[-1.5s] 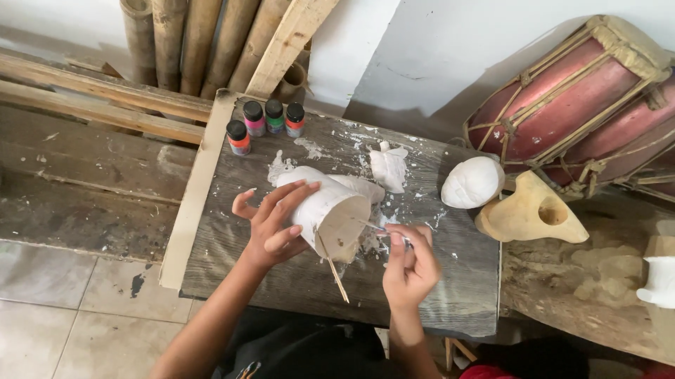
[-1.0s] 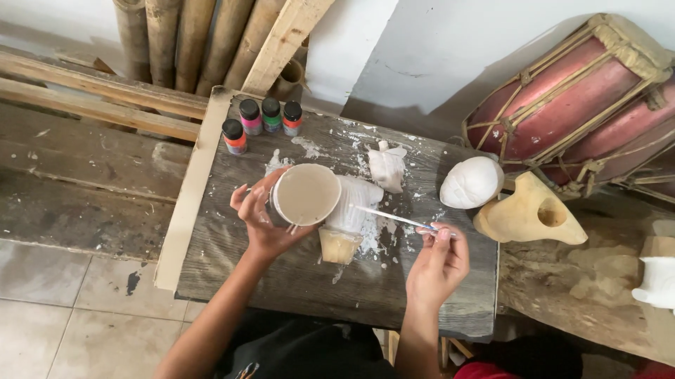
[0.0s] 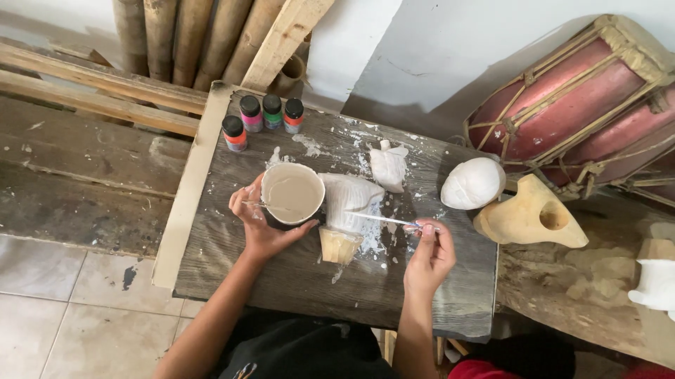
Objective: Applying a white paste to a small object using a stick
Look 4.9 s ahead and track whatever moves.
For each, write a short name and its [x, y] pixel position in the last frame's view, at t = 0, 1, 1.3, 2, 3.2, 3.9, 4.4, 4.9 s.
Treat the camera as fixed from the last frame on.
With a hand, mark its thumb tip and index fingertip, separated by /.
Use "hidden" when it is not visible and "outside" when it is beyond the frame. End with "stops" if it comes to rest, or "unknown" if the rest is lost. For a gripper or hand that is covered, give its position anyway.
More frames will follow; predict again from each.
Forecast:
thin white paintbrush: [387, 220] [383, 223] [389, 215] [389, 199] [393, 211] [387, 219] [387, 216] [383, 209]
right hand: [432, 225]/[421, 223] [426, 226]/[413, 227] [430, 220]/[417, 219] [427, 202]/[415, 202] [438, 219]/[428, 220] [432, 220]/[421, 221] [424, 219]/[413, 218] [414, 215]/[401, 216]

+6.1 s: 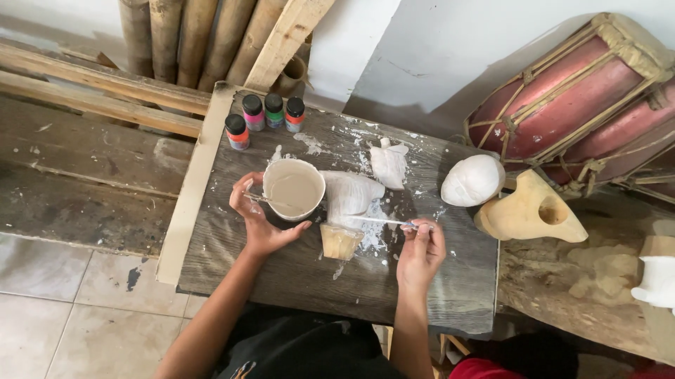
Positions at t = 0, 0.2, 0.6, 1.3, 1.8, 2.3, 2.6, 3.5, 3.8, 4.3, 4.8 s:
thin white paintbrush: [386, 221] [391, 206] [385, 219] [390, 218] [387, 220] [386, 224] [392, 217] [394, 205] [395, 196] [392, 190] [389, 191]
right hand: [426, 225]/[419, 227] [429, 215]/[422, 215] [424, 220]/[417, 222] [427, 219]/[419, 220] [427, 222]/[419, 223] [426, 226]/[420, 228] [431, 222]/[425, 222] [435, 211]/[426, 212] [433, 200]/[425, 202] [431, 194]/[423, 197] [428, 197]/[421, 198]

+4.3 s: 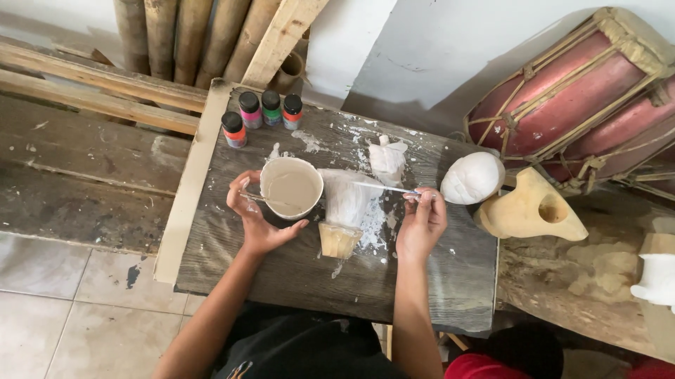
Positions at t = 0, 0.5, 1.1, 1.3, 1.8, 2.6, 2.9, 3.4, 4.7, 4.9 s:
thin white paintbrush: [390, 188] [387, 190] [379, 209] [379, 214] [379, 221] [373, 215] [378, 204] [380, 206] [385, 185] [378, 185]
right hand: [429, 193]/[421, 196] [426, 196]/[419, 197] [417, 210]/[406, 211] [418, 217]/[406, 216] [420, 224]/[410, 223] [402, 216]/[389, 217] [411, 209]/[398, 210] [418, 207]/[405, 208] [425, 189]/[413, 188] [415, 189]/[404, 187]

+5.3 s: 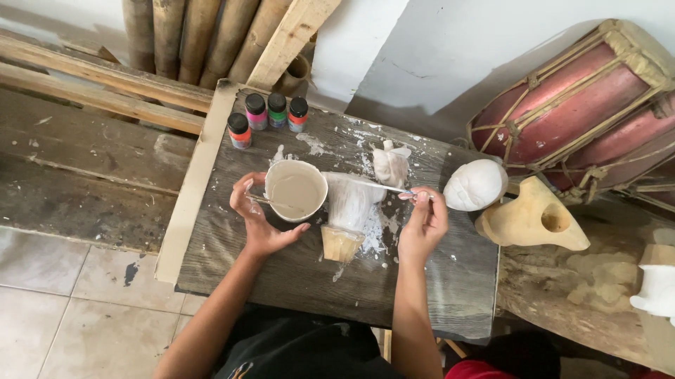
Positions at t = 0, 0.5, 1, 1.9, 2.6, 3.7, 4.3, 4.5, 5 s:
thin white paintbrush: [387, 187] [391, 185] [397, 200] [394, 211] [397, 207] [398, 224] [398, 206] stops
right hand: [426, 193]/[414, 191] [432, 192]/[421, 190] [438, 208]/[430, 207] [431, 217]/[423, 218] [434, 214]/[426, 214] [433, 225]/[425, 225] [436, 210]/[428, 210] stops

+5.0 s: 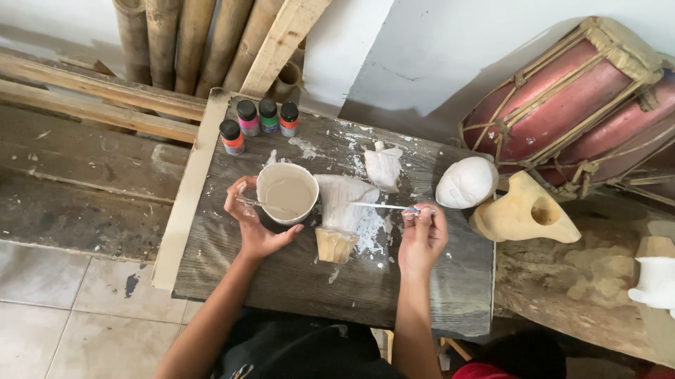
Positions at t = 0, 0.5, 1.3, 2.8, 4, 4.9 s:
thin white paintbrush: [387, 206] [378, 214] [363, 217] [384, 211] [388, 232] [390, 232]
left hand: [304, 225]/[242, 186] [304, 226]/[242, 186] [302, 226]/[240, 184] [302, 227]/[239, 185] [310, 276]/[286, 241] [338, 275]/[323, 235]
right hand: [428, 210]/[421, 209] [416, 211]/[405, 213] [392, 212]/[379, 218] [429, 211]/[416, 212] [376, 264]/[373, 264] [376, 263]/[372, 260]

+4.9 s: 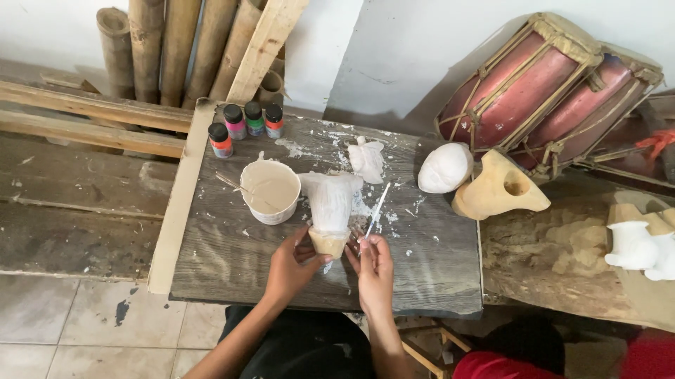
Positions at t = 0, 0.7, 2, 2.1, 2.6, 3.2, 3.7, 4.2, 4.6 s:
thin white paintbrush: [376, 214] [405, 213] [410, 214] [411, 213] [424, 216] [435, 211] [454, 203] [445, 201] [438, 201]
white-coated wooden puppet torso: [331, 211] [349, 198] [355, 215] stops
left hand: [330, 259]/[313, 223] [339, 241]/[324, 206] [330, 236]/[324, 207] [330, 236]/[322, 206] [333, 240]/[318, 206] [288, 245]/[288, 244] [233, 213]/[244, 210] [264, 202]/[258, 217] [259, 191]/[273, 195]
right hand: [365, 244]/[361, 243] [383, 237]/[384, 233] [389, 237]/[388, 233] [389, 238]/[388, 234] [400, 237]/[400, 234] [429, 240]/[427, 237] [449, 239]/[446, 233] [442, 236]/[440, 231] [441, 237]/[438, 230]

